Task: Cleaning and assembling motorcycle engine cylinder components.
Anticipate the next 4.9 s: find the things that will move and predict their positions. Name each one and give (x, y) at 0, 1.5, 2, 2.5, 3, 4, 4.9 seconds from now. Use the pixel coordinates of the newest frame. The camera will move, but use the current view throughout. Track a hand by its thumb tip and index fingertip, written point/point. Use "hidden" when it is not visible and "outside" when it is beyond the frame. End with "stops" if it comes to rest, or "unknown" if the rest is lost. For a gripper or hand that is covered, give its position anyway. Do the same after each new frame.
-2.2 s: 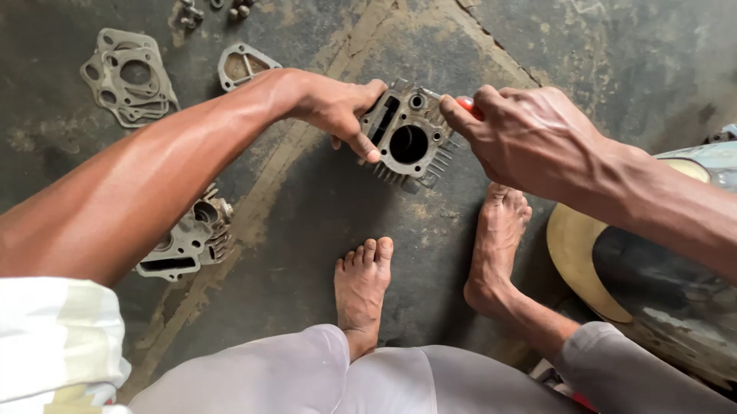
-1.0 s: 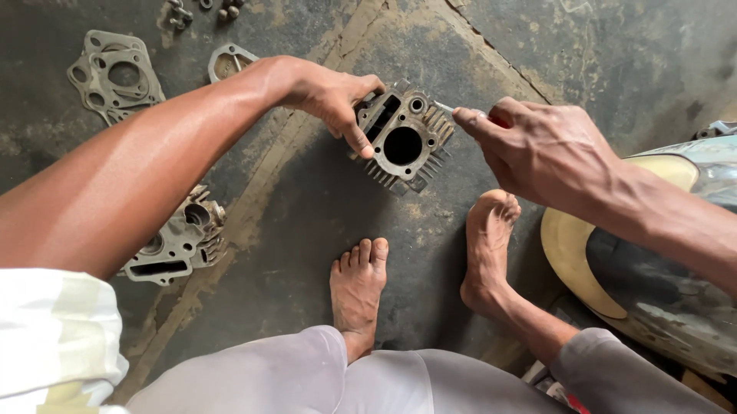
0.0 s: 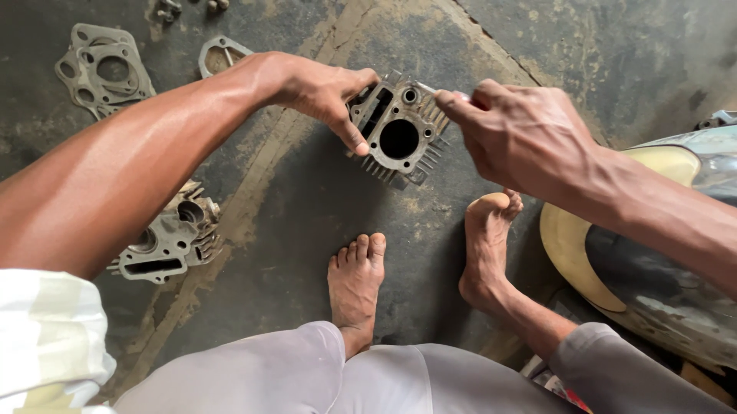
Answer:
red-handled screwdriver: (463, 100) (466, 104) (467, 103) (471, 103) (460, 99) (470, 111) (478, 116)
left hand: (358, 161)/(370, 96) (362, 149)/(386, 87) (362, 146)/(385, 78) (365, 146)/(391, 91) (363, 143)/(385, 79) (372, 131)/(391, 79) (369, 129)/(402, 87)
right hand: (467, 122)/(442, 94) (476, 135)/(450, 100) (477, 132)/(453, 100) (490, 131)/(453, 103) (479, 122)/(442, 99) (481, 134)/(450, 103) (485, 148)/(455, 111)

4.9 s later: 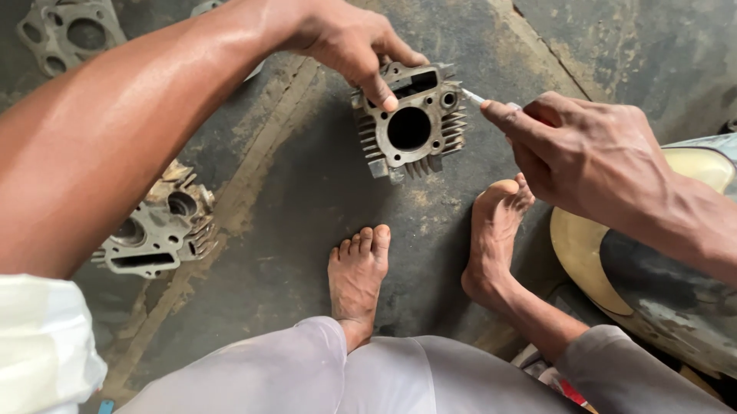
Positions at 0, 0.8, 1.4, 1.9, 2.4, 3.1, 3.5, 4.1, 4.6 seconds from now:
finned metal engine cylinder block: (409, 121) (418, 121) (423, 123) (430, 127) (438, 131) (477, 186) stops
red-handled screwdriver: (511, 110) (523, 104) (482, 101) (504, 110) (568, 58) (552, 154) (550, 131) (573, 124) (528, 160)
left hand: (384, 115)/(422, 68) (384, 115)/(420, 70) (390, 116)/(427, 69) (400, 122)/(420, 61) (402, 121)/(412, 52) (518, 137)/(500, 151) (491, 116)/(478, 131) (397, 44)/(392, 51) (382, 65)/(352, 56)
right hand: (515, 146)/(486, 103) (524, 142)/(500, 94) (497, 132)/(467, 95) (503, 146)/(480, 101) (566, 87)/(543, 38) (570, 182)/(569, 128) (568, 157)/(560, 103) (586, 147)/(573, 101) (527, 194)/(498, 153)

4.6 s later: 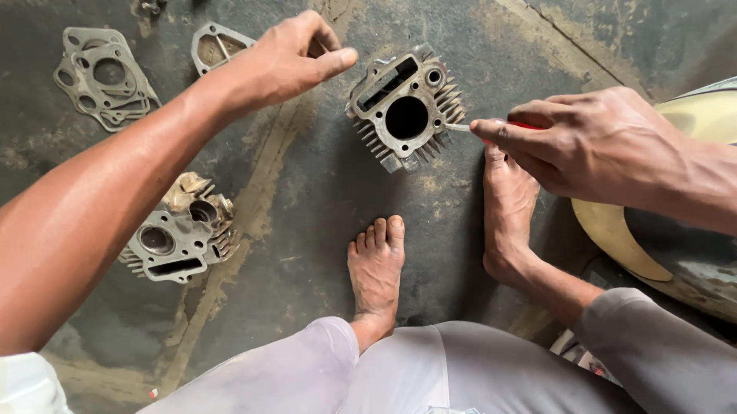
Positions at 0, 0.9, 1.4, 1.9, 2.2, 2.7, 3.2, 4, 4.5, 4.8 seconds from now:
red-handled screwdriver: (507, 128) (486, 130) (474, 135) (470, 134) (466, 134) (467, 141) (467, 138) (452, 142) (450, 142) (436, 147)
left hand: (354, 59)/(329, 55) (404, 58)/(373, 39) (412, 61)/(386, 39) (408, 61)/(381, 44) (405, 70)/(384, 55) (409, 63)/(384, 43) (413, 61)/(388, 39) (407, 65)/(376, 50) (404, 68)/(370, 58) (402, 71)/(368, 61)
right hand: (512, 162)/(476, 126) (512, 165)/(467, 134) (488, 167)/(450, 140) (490, 168)/(447, 140) (488, 167)/(449, 138) (502, 168)/(452, 139) (501, 169)/(450, 137) (486, 162)/(431, 136) (471, 172)/(415, 145) (465, 171)/(413, 149)

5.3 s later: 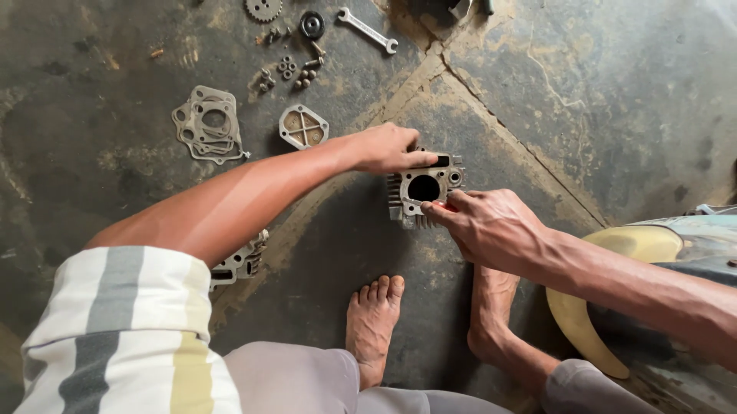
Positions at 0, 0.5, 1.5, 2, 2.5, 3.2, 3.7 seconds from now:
red-handled screwdriver: (443, 206) (437, 186) (435, 193) (427, 195) (439, 187) (473, 167) (499, 153)
left hand: (432, 158)/(407, 149) (411, 158)/(398, 158) (408, 159)/(393, 157) (406, 161)/(393, 155) (403, 157)/(393, 152) (395, 177)/(393, 151) (404, 186)/(395, 148)
right hand: (453, 227)/(430, 207) (452, 208)/(424, 182) (447, 206)/(415, 183) (444, 213)/(417, 192) (446, 215)/(419, 187) (483, 179)/(467, 162) (507, 164)/(500, 148)

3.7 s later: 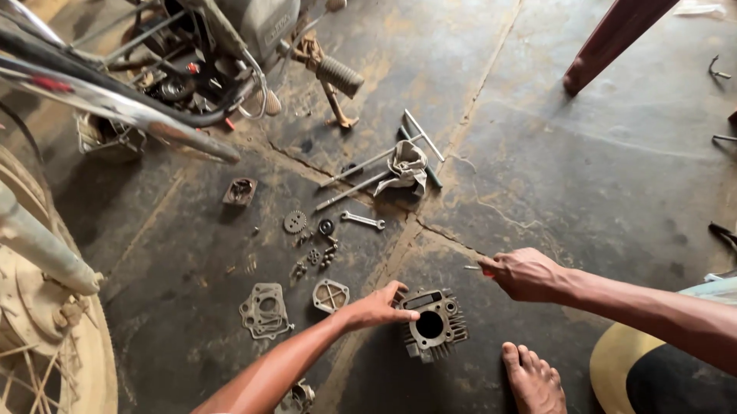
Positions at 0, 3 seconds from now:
left hand: (416, 316)/(405, 287) outside
right hand: (496, 277)/(486, 266) outside

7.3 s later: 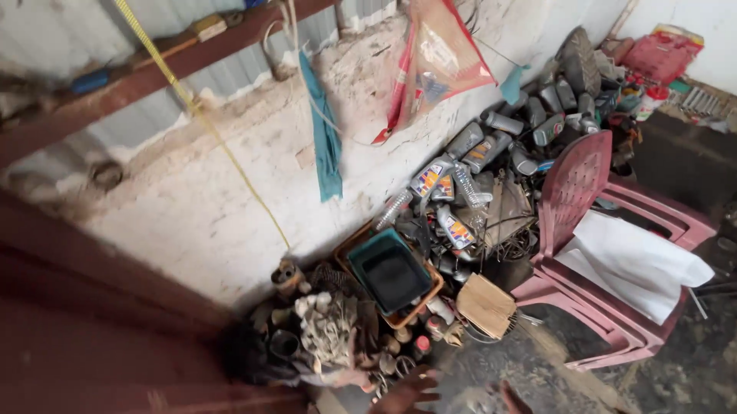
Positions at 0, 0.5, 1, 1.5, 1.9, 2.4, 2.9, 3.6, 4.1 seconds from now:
red and clear plastic parts packet: (400, 92) (400, 92) (400, 92) (408, 95) (418, 90) (427, 90) (431, 97) stops
left hand: (429, 375)/(425, 370) (360, 231)/(364, 236) (309, 130)/(302, 129) (306, 137)/(300, 135) stops
right hand: (485, 405)/(482, 391) (457, 295)/(477, 263) (416, 114)/(401, 91) (397, 123)/(396, 120) (410, 122)/(405, 118) (423, 111)/(412, 110) (431, 116)/(420, 114) (429, 112)/(418, 111) (439, 109)/(436, 105)

